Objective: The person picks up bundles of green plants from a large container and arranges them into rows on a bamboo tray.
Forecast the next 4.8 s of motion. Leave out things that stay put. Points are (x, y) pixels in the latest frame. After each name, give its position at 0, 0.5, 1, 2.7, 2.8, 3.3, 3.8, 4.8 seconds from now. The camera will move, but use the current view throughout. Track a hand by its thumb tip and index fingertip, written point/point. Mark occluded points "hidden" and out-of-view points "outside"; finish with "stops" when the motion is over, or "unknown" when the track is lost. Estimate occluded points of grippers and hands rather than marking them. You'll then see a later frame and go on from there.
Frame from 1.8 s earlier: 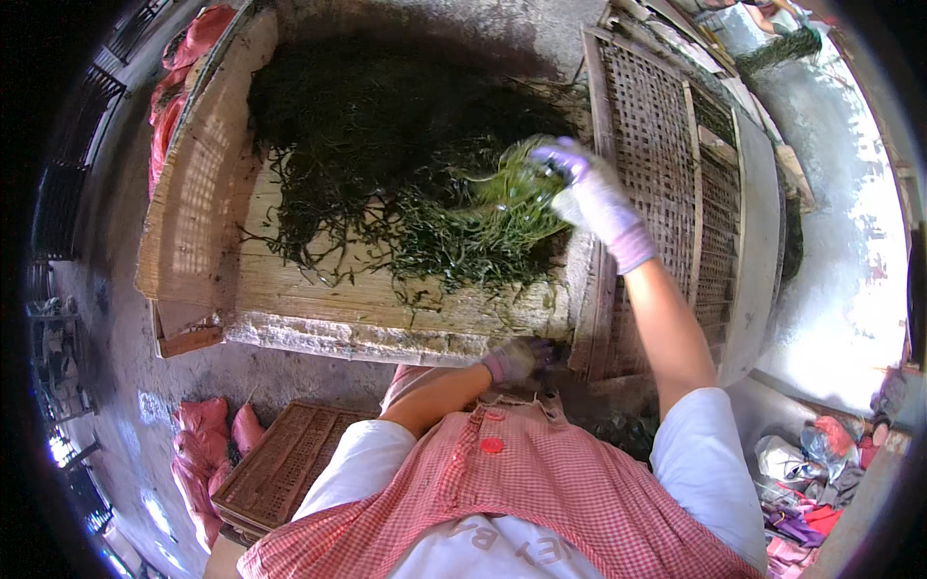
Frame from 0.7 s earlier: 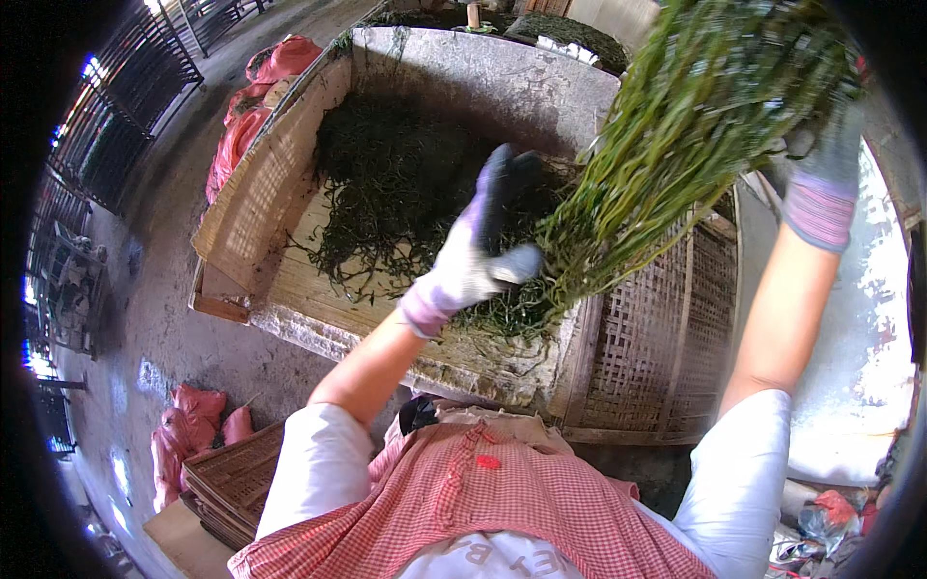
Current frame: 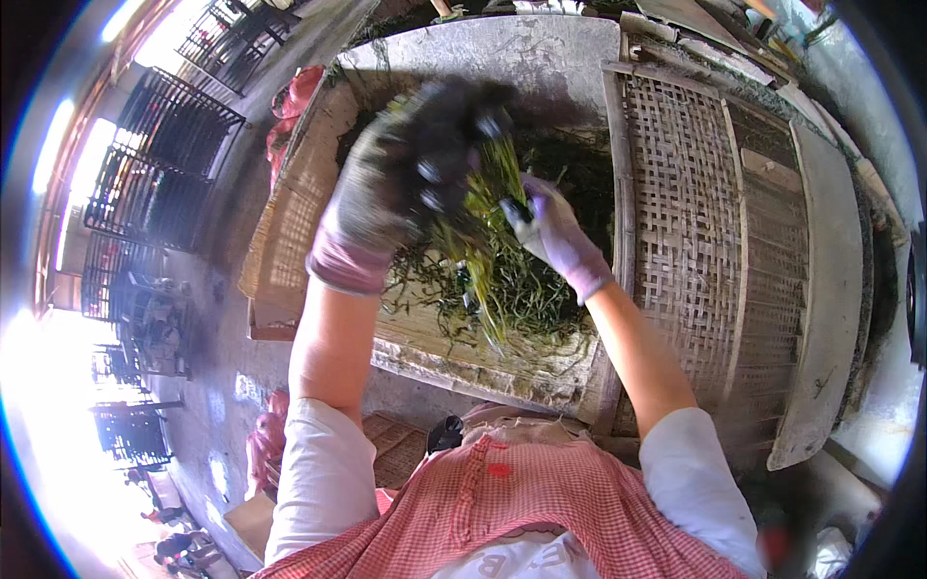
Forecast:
bundle of green seaweed strands: (478, 195) (387, 138) (485, 264) (724, 186) (752, 191) (701, 185) (731, 187) (766, 193)
right hand: (506, 208)/(508, 172) (501, 294)/(494, 275) (528, 327)/(496, 268) (767, 165)/(757, 161) (714, 177)/(708, 160) (762, 175)/(751, 169) (747, 193)/(746, 159) (785, 185)/(781, 170)

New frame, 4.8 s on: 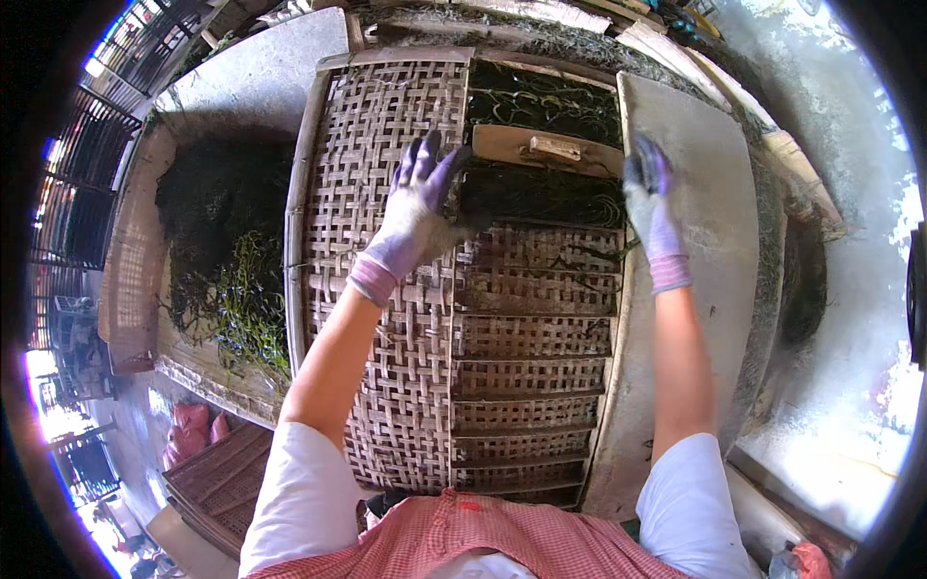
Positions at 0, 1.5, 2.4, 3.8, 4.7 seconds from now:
bundle of green seaweed strands: hidden (239, 314) (91, 278) (83, 319) (154, 373)
left hand: (484, 215)/(466, 147) (239, 341)/(240, 331) unknown
right hand: (605, 176)/(608, 154) (263, 338)/(248, 304) unknown

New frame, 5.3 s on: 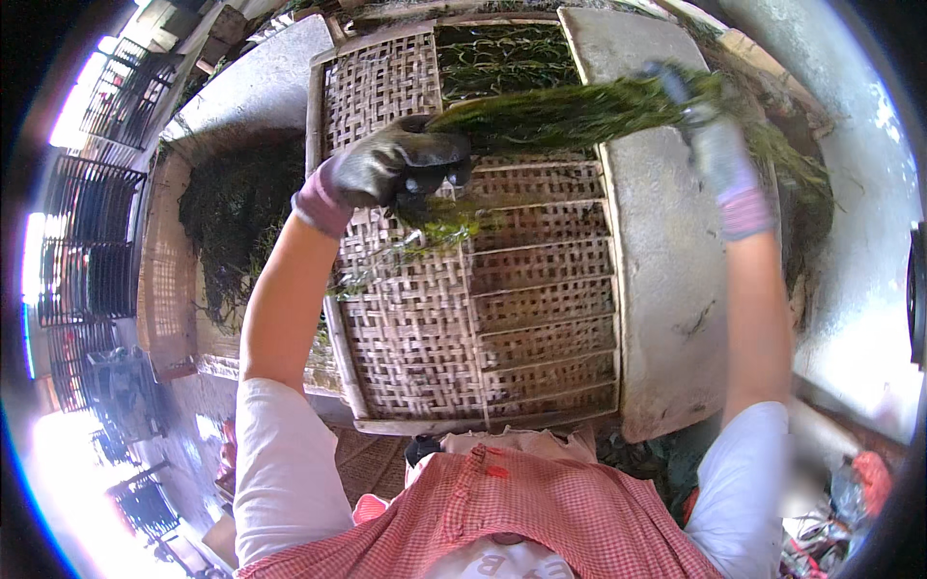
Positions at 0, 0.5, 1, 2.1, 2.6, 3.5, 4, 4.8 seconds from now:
bundle of green seaweed strands: (572, 116) (535, 152) (497, 160) (495, 157) (474, 147) (509, 145) stops
left hand: (435, 159)/(448, 163) (448, 161)/(444, 122) (553, 173)/(564, 163) (507, 200)/(502, 195) (515, 186)/(509, 183) (474, 183)/(462, 113) (489, 153)/(479, 106) (458, 165)/(449, 141)
right hand: (670, 98)/(656, 73) (597, 134)/(595, 114) (430, 177)/(435, 138) (554, 157)/(530, 120) (505, 123)/(489, 116) (563, 142)/(559, 106) (563, 133)/(558, 112) (558, 107)/(546, 85)

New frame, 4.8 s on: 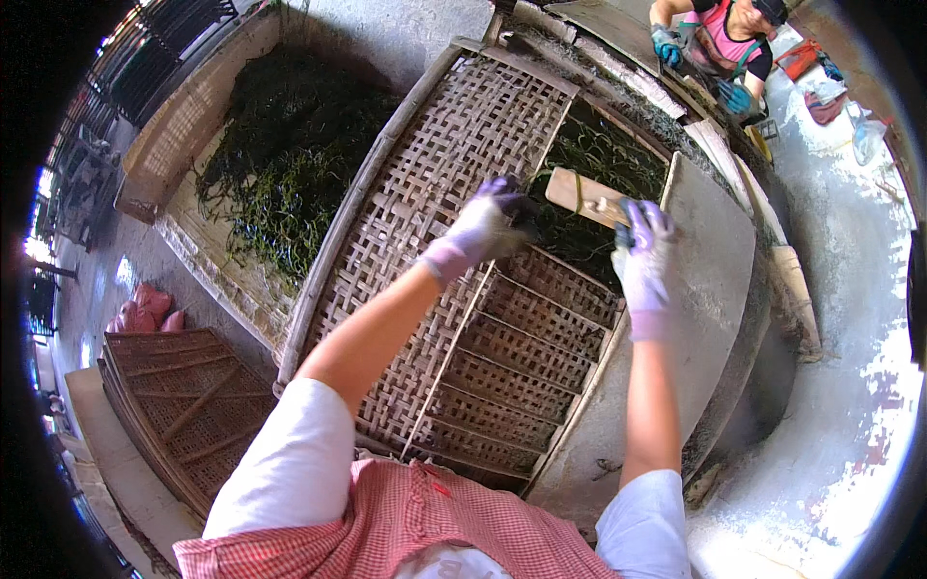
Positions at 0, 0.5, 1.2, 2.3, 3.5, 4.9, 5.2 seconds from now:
wooden press board with handle: (591, 200) (576, 237) hidden hidden (582, 244) stops
bundle of green seaweed strands: hidden hidden (331, 214) (194, 40) (142, 93) (622, 296) (548, 272)
left hand: (516, 222)/(523, 196) (416, 232)/(423, 202) (191, 265)/(196, 254) (179, 205)/(193, 157) unknown
right hand: (626, 232)/(631, 208) (597, 256)/(603, 233) (354, 200)/(364, 203) unknown

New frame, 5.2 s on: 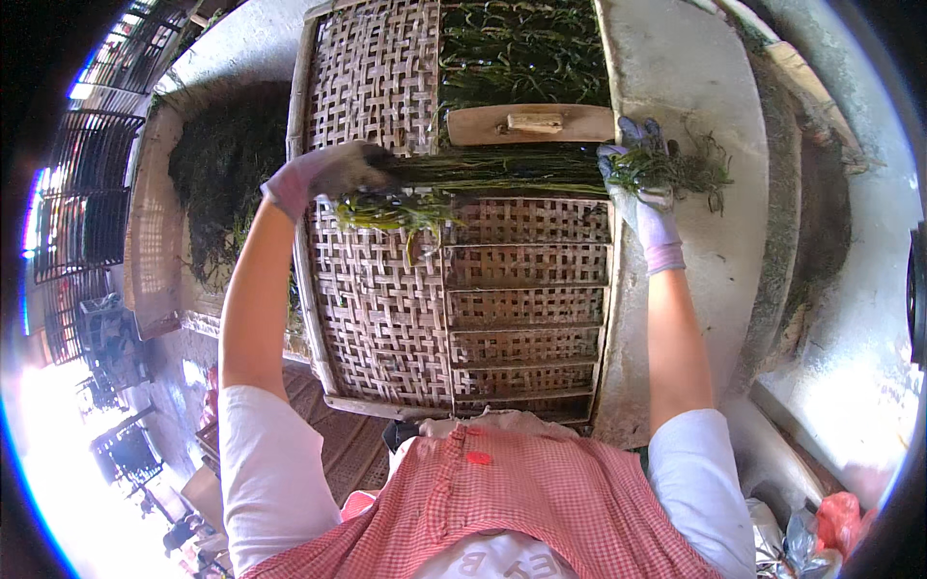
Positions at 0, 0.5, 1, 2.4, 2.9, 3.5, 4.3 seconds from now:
wooden press board with handle: (530, 124) (530, 124) (530, 124) (530, 124) (530, 124) (530, 124) (493, 118)
bundle of green seaweed strands: (514, 172) (497, 190) (446, 187) (523, 175) (544, 171) stops
left hand: (383, 172)/(394, 165) (577, 192)/(583, 177) (559, 234)/(563, 216) (479, 197)/(484, 176) (460, 214)/(437, 171) (515, 180)/(537, 125) (477, 198)/(473, 149)
right hand: (622, 159)/(624, 130) (642, 162)/(630, 145) (494, 173)/(493, 150) (495, 167)/(474, 155) (518, 188)/(501, 148) (645, 199)/(647, 171) (554, 135)/(533, 110)

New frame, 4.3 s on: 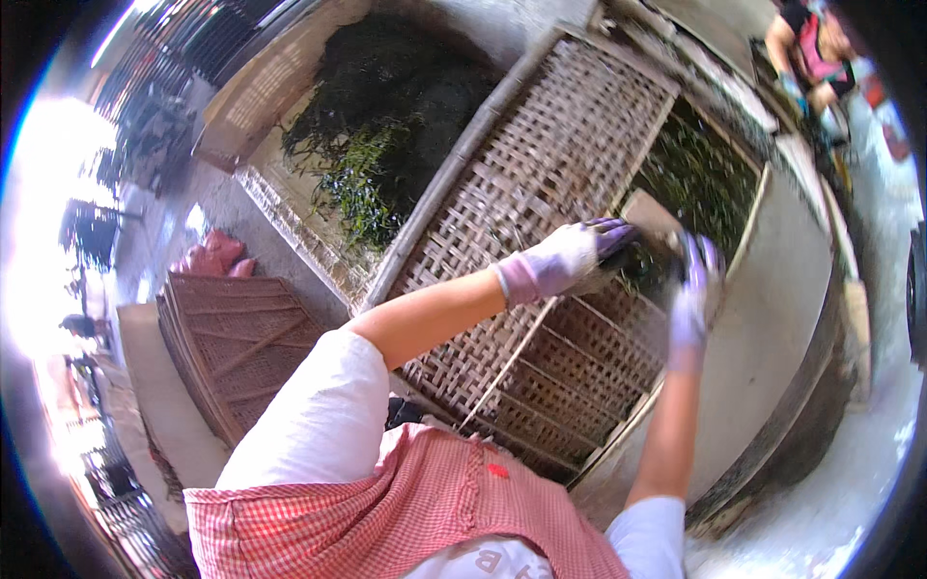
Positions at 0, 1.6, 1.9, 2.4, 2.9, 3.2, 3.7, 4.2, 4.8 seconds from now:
wooden press board with handle: (655, 220) hidden hidden (658, 276) stops
bundle of green seaweed strands: hidden (340, 67) outside (304, 82) (236, 68) (211, 52) (231, 81) (359, 206) (620, 289)
left hand: (616, 271)/(635, 233) (220, 26)/(232, 6) (300, 151)/(313, 119) (319, 170)/(338, 139) (228, 25)/(250, 27) unknown
right hand: (684, 261)/(684, 235) (353, 69)/(339, 29) outside (332, 40)/(348, 26) (305, 122)/(313, 91) (292, 139)/(294, 110) (286, 189)/(317, 161) (500, 242)/(491, 190) (693, 368)/(687, 347)

